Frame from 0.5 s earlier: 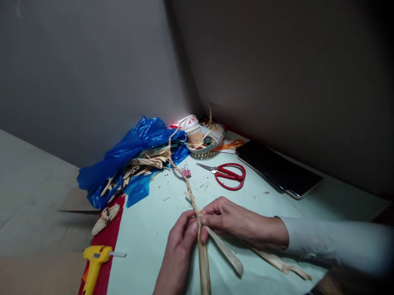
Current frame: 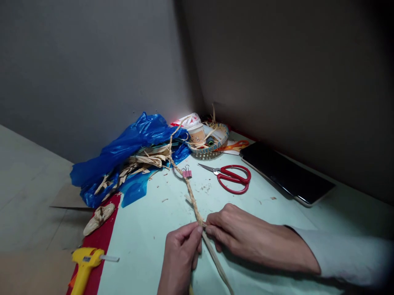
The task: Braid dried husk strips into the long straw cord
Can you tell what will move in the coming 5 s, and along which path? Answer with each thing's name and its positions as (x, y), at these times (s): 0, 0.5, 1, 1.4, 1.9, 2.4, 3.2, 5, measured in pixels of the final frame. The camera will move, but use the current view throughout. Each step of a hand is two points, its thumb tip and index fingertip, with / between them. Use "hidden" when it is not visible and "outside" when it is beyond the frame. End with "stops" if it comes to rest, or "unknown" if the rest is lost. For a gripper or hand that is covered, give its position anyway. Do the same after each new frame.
braided straw cord with loose husk ends: (193, 199) (193, 199) (189, 204) (192, 205) (192, 204) (191, 206) stops
left hand: (205, 224)/(203, 245) (208, 226)/(213, 232) (204, 231)/(208, 225) (206, 233)/(196, 231) (208, 247)/(217, 258) unknown
right hand: (208, 228)/(216, 244) (227, 253)/(217, 252) (197, 239)/(201, 241) (202, 233)/(211, 243) (208, 234)/(211, 244) (200, 241)/(210, 239) (216, 250)/(219, 254) (201, 241)/(214, 259)

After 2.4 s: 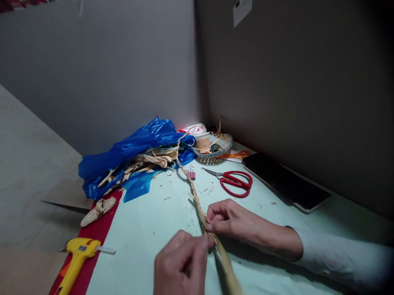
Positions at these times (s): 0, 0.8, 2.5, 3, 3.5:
right hand: (203, 230)/(212, 232) (217, 243)/(219, 248) (204, 232)/(214, 252) (206, 234)/(210, 251) (206, 235)/(209, 254)

